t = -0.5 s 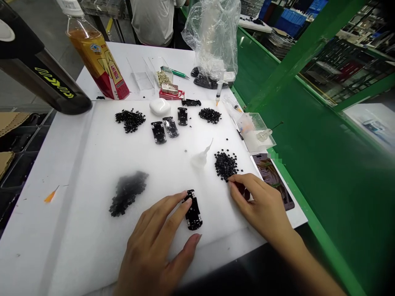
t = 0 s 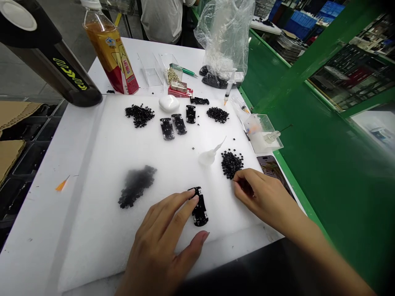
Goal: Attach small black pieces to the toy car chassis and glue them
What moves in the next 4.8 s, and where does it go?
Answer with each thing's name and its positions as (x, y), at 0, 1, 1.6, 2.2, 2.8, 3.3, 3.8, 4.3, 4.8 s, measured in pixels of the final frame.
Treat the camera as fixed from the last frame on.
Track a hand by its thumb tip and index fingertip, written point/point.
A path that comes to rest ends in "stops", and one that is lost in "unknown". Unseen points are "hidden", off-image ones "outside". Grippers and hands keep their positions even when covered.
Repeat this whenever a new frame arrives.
black toy car chassis: (199, 206) (196, 209) (193, 210) (192, 210) (190, 211) (187, 211) (191, 214) stops
small black plastic piece: (233, 180) (220, 211) (208, 221) hidden hidden hidden hidden hidden hidden
small black plastic piece: hidden hidden hidden hidden (146, 189) (191, 193) (210, 197) (212, 208) (202, 230)
left hand: (197, 224)/(199, 199) (186, 221)/(196, 195) (185, 220)/(198, 201) (184, 224)/(197, 205) (187, 237)/(183, 254) (187, 230)/(189, 233) (183, 223)/(191, 207) (179, 223)/(193, 201) (181, 225)/(194, 204)
right hand: (238, 183)/(236, 184) (227, 215)/(222, 214) (222, 226)/(207, 219) (230, 223)/(222, 217) (153, 190)/(147, 191) (192, 196)/(194, 199) (216, 198)/(216, 200) (217, 212)/(213, 214) (213, 236)/(203, 238)

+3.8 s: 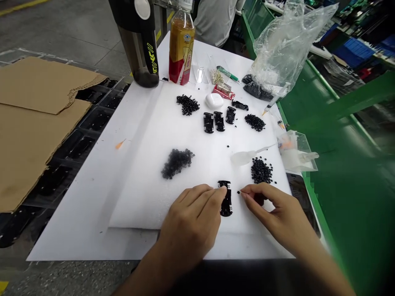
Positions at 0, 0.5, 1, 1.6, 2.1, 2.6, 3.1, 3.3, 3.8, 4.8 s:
white glue bottle with thin nozzle: (243, 157) (243, 157) (243, 157) (243, 157) (243, 157) (243, 157) (295, 194) (296, 210) (280, 203) (280, 202)
small black plastic piece: (238, 192) (240, 201) (225, 219) hidden hidden hidden hidden hidden hidden hidden
left hand: (215, 204)/(228, 192) (211, 204)/(231, 188) (213, 206)/(229, 191) (209, 206)/(228, 191) (208, 207)/(228, 192) (209, 205)/(236, 196) (216, 205)/(227, 190) (222, 211)/(229, 192) (223, 202)/(231, 198) (225, 201)/(229, 197)
right hand: (245, 194)/(243, 196) (244, 206)/(241, 207) (234, 227)/(226, 225) (234, 223)/(222, 213) (236, 229)/(222, 214) (264, 180)/(278, 163) (312, 181)/(292, 183) (300, 192)/(302, 206) (281, 183)/(279, 197) (279, 184)/(276, 196)

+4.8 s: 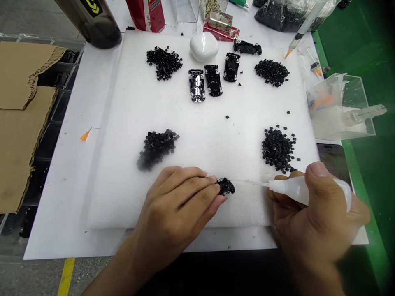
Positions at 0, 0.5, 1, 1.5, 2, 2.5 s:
black toy car chassis: (224, 187) (224, 187) (214, 190) (215, 194) (214, 194) (213, 191)
white glue bottle with thin nozzle: (302, 190) (305, 191) (304, 192) (303, 193) (301, 192) (328, 181)
left hand: (219, 194)/(224, 190) (219, 195)/(224, 191) (213, 196)/(221, 201) (211, 198)/(221, 203) (211, 199)/(220, 204) (210, 199)/(218, 201)

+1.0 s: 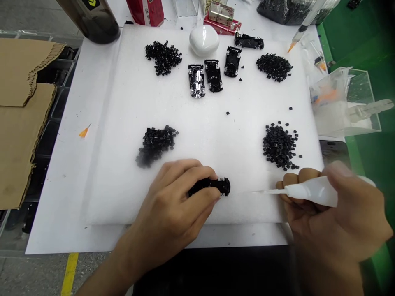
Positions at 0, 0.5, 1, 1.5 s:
white glue bottle with thin nozzle: (305, 188) (304, 189) (302, 189) (330, 178)

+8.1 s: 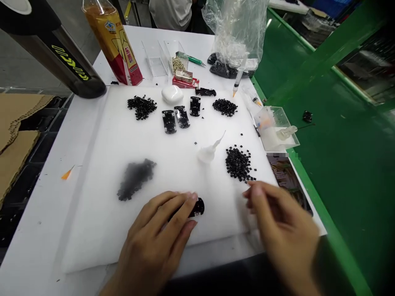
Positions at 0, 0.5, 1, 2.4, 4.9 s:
black toy car chassis: (193, 208) (196, 212) (188, 233) (193, 244) hidden
black toy car chassis: (307, 117) (307, 117) (307, 117) hidden (342, 170)
left hand: (189, 215)/(199, 197) (177, 218)/(189, 213) (186, 221)/(194, 224) (190, 230)/(204, 233) unknown
right hand: (249, 190)/(247, 183) (218, 206)/(214, 202) (208, 230)/(205, 220) (209, 237)/(207, 232) (337, 166)/(349, 168)

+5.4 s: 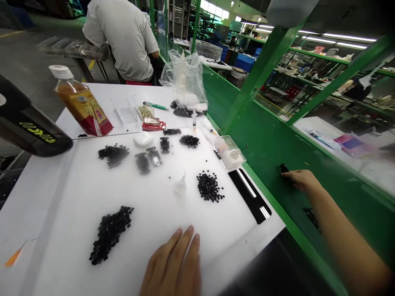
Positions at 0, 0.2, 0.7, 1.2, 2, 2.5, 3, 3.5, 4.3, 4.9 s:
black toy car chassis: (278, 170) (274, 169) (181, 234) stops
small black plastic piece: hidden hidden hidden (202, 196) (200, 207) (200, 211) (202, 206) (201, 210) (192, 245) (190, 248)
left hand: (214, 267)/(202, 231) (191, 255)/(197, 235) (176, 257)/(180, 221) (180, 247)/(183, 215) (182, 247)/(184, 218) (183, 247)/(183, 218) (184, 248)/(185, 219) (183, 248)/(184, 218) (177, 252)/(182, 220) (177, 251)/(183, 221)

